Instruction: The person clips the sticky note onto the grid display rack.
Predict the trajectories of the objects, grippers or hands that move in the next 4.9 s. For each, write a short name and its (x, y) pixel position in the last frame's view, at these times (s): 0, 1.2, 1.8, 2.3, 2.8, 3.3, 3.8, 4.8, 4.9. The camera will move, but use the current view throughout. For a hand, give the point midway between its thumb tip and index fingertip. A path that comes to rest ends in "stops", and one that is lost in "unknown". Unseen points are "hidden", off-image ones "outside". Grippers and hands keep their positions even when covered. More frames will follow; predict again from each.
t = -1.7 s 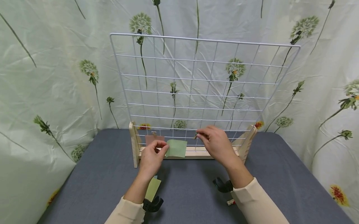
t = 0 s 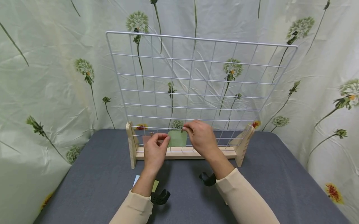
left hand: (167, 137) (166, 135) (164, 135) (165, 135) (169, 137) (174, 142) (177, 146) (177, 163) (173, 164)
right hand: (181, 128) (176, 127) (177, 127) (180, 130) (183, 137) (188, 147) (199, 159) (225, 172) (224, 173)

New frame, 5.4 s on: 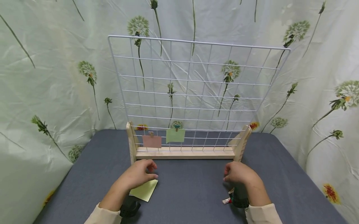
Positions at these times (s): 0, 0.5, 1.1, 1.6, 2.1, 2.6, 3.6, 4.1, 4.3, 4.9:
yellow sticky note: (145, 189) (145, 189) (145, 189) (147, 191) (147, 189) (148, 188) (152, 177) (156, 167) (158, 166) (165, 163)
small clothespin with dark green decoration: (231, 192) (231, 192) (231, 192) (230, 192) (231, 192) (230, 192) hidden hidden hidden (228, 162)
left hand: (155, 175) (138, 182) (137, 185) (138, 186) (139, 184) (139, 184) (144, 174) (147, 165) (149, 164) (155, 160)
right hand: (224, 180) (230, 185) (234, 194) (230, 190) (232, 187) (227, 189) (230, 177) (228, 173) (228, 172) (226, 163)

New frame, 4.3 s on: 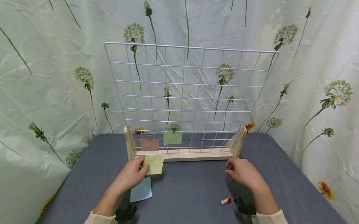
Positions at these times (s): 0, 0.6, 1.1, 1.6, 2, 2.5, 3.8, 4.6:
yellow sticky note: (154, 165) (161, 163) (168, 163) (175, 159) (176, 159) (179, 159) (188, 149) (194, 142)
small clothespin with dark green decoration: hidden (224, 162) (223, 162) (211, 168) (211, 168) (208, 165) (211, 155) (208, 132)
left hand: (146, 167) (153, 162) (159, 165) (167, 163) (167, 161) (168, 160) (178, 151) (186, 144)
right hand: (225, 172) (222, 164) (222, 162) (221, 157) (215, 166) (206, 168) (209, 157) (208, 132)

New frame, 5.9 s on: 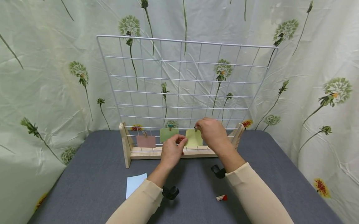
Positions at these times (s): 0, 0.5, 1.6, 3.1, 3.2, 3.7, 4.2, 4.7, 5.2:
left hand: (186, 140) (186, 139) (181, 143) (150, 170) (145, 172) (131, 181) (130, 182) (130, 185) (129, 186)
right hand: (195, 128) (194, 128) (200, 130) (212, 165) (213, 168) (219, 182) (221, 194) (220, 197) (220, 198)

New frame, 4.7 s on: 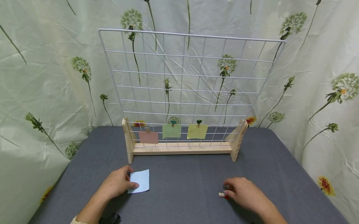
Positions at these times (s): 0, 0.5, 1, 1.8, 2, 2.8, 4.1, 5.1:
light blue sticky note: (139, 181) (140, 181) (143, 175) (150, 166) (152, 163) (159, 157) (183, 121) (187, 113)
small clothespin with red heart: (223, 195) (223, 195) (223, 195) (222, 193) (224, 187) (226, 171) (214, 125) (195, 100)
left hand: (133, 180) (132, 181) (135, 174) (141, 167) (143, 164) (149, 158) (172, 122) (176, 113)
right hand: (222, 193) (222, 195) (224, 198) (224, 198) (223, 192) (225, 173) (212, 126) (193, 100)

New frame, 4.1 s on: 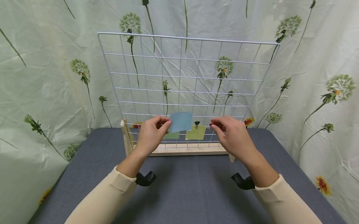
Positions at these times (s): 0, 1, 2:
light blue sticky note: (181, 122) (185, 114) (184, 115)
small clothespin with red heart: (211, 126) (193, 102) (186, 104)
left hand: (170, 123) (175, 115) (175, 115)
right hand: (210, 126) (191, 101) (184, 103)

